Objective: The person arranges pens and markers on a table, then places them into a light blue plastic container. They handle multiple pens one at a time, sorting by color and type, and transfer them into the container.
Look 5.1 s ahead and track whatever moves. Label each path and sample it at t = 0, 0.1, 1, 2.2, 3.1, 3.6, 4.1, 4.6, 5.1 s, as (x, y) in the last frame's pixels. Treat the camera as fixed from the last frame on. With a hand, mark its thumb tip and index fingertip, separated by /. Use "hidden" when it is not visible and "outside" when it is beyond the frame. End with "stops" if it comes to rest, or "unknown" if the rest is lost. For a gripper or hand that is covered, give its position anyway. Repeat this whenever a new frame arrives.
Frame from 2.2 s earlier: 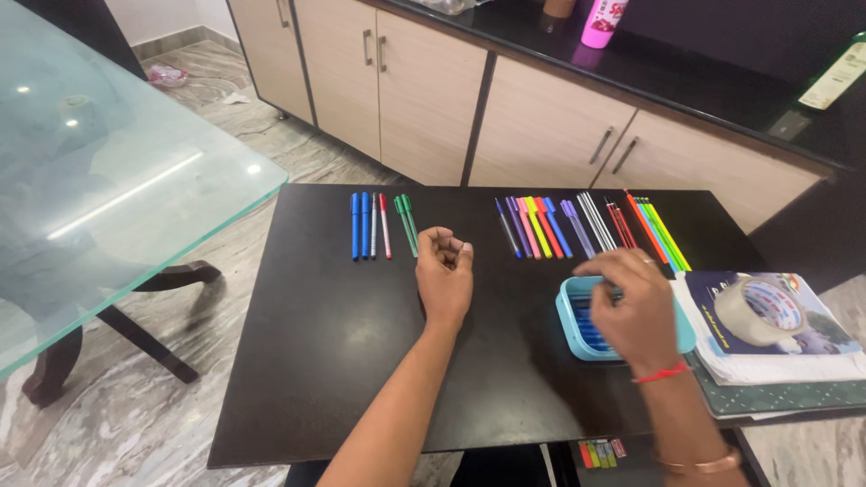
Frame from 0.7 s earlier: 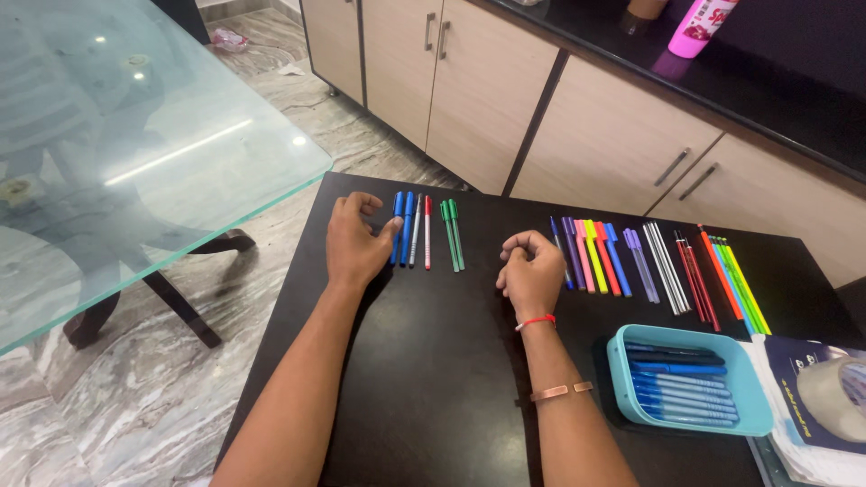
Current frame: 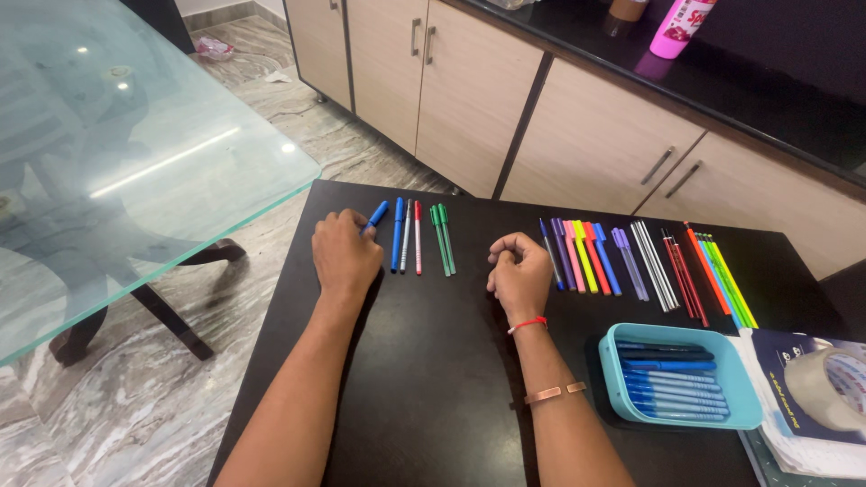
blue capped pen: (369, 226) (367, 217) (457, 245) (592, 255) (671, 377) (681, 376) stops
left hand: (371, 228)/(363, 223) (367, 221)/(361, 216) (452, 239)/(448, 238) (530, 256)/(516, 244) (533, 258)/(525, 257) (536, 261)/(528, 259) (509, 244)/(503, 241) (513, 234)/(500, 239) (409, 225)/(389, 214)
right hand: (509, 255)/(492, 252) (510, 255)/(494, 250) (456, 249)/(458, 239) (583, 259)/(599, 247) (692, 384)/(681, 367) (686, 376)/(674, 360) (535, 261)/(536, 245) (510, 238)/(504, 243) (504, 234)/(499, 234)

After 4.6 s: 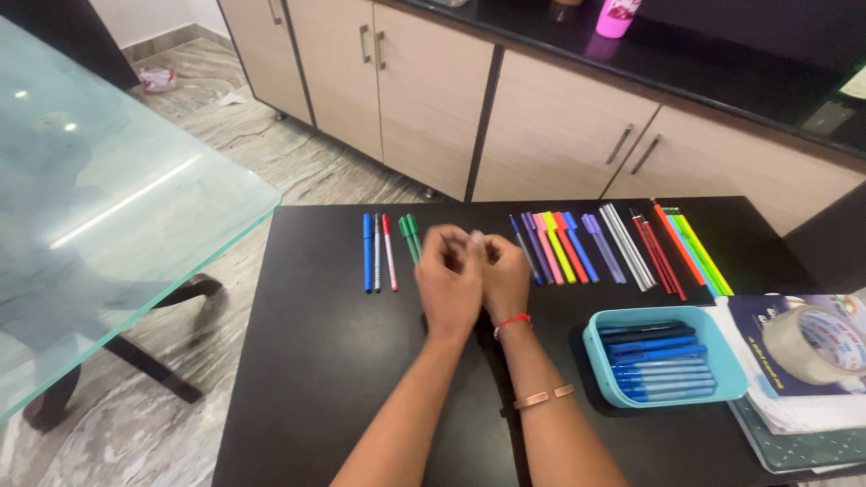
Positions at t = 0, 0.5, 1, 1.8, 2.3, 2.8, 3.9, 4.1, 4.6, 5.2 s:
blue capped pen: (367, 252) (367, 252) (366, 249) (353, 248) (352, 248) (341, 222) (492, 260) (499, 243) (522, 276) (696, 343)
left hand: (476, 239)/(464, 246) (372, 243)/(350, 234) (370, 255)/(346, 230) (360, 254)/(335, 231) (361, 250)/(337, 234) (342, 233)/(338, 226) (435, 255)/(427, 243) (455, 256)/(448, 256) (467, 267)/(470, 267) (458, 275)/(468, 276)
right hand: (476, 242)/(471, 247) (469, 239)/(465, 240) (464, 242)/(459, 245) (464, 243)/(457, 245) (463, 243)/(457, 245) (462, 242)/(456, 244) (502, 230)/(488, 228) (506, 231)/(490, 225) (521, 264)/(522, 251) (697, 362)/(706, 330)

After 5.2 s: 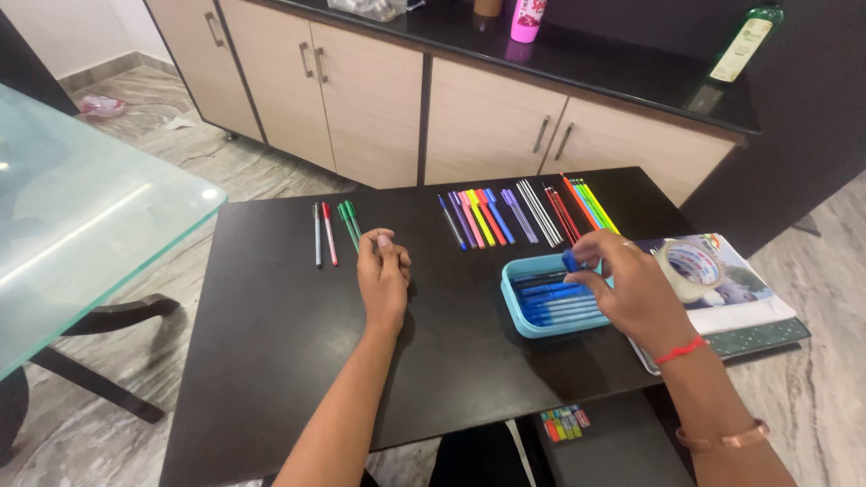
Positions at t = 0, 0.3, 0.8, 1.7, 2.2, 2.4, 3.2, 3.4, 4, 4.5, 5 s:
blue capped pen: (572, 264) (556, 298) (546, 299) (556, 296) stops
grey pen with dark cap: (317, 235) (317, 235) (317, 235) (317, 235) (317, 235) (317, 235) (303, 224) (303, 225) (374, 207) (419, 209) (440, 217)
left hand: (384, 236)/(394, 237) (386, 235)/(395, 237) (387, 234)/(396, 235) (377, 231)/(384, 236) (311, 198)/(314, 205) (296, 203)/(293, 208) (305, 234)/(288, 230) (306, 237)/(288, 235) (359, 225)/(355, 215) (367, 227)/(362, 220) (414, 234)/(411, 234)
right hand: (570, 275)/(573, 248) (561, 304)/(551, 292) (559, 302)/(547, 292) (397, 228)/(396, 226) (378, 231)/(383, 233) (378, 232)/(383, 235) (375, 234)/(382, 237) (375, 233)/(382, 237) (372, 211)/(373, 213) (420, 196)/(411, 203) (439, 207)/(447, 198)

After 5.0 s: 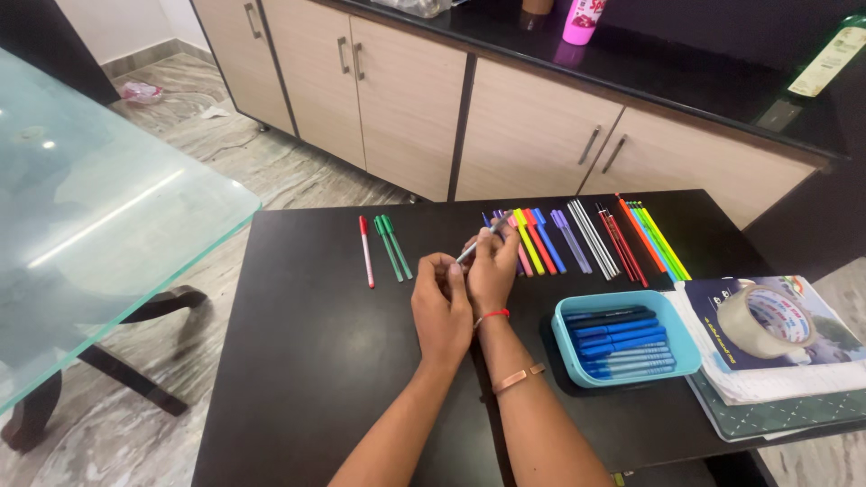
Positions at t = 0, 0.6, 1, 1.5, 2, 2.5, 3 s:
grey pen with dark cap: (480, 241) (642, 271) (620, 350) (613, 354) stops
left hand: (457, 264)/(452, 263) (441, 271)/(432, 266) (443, 271)/(433, 266) (443, 270)/(433, 266) (448, 269)/(438, 264) (439, 263)/(430, 260) (431, 259)/(429, 259)
right hand: (481, 229)/(488, 220) (631, 270)/(647, 250) (646, 350)/(624, 339) (631, 351)/(608, 342) (601, 339)/(595, 329) (443, 242)/(438, 245) (435, 230)/(431, 239)

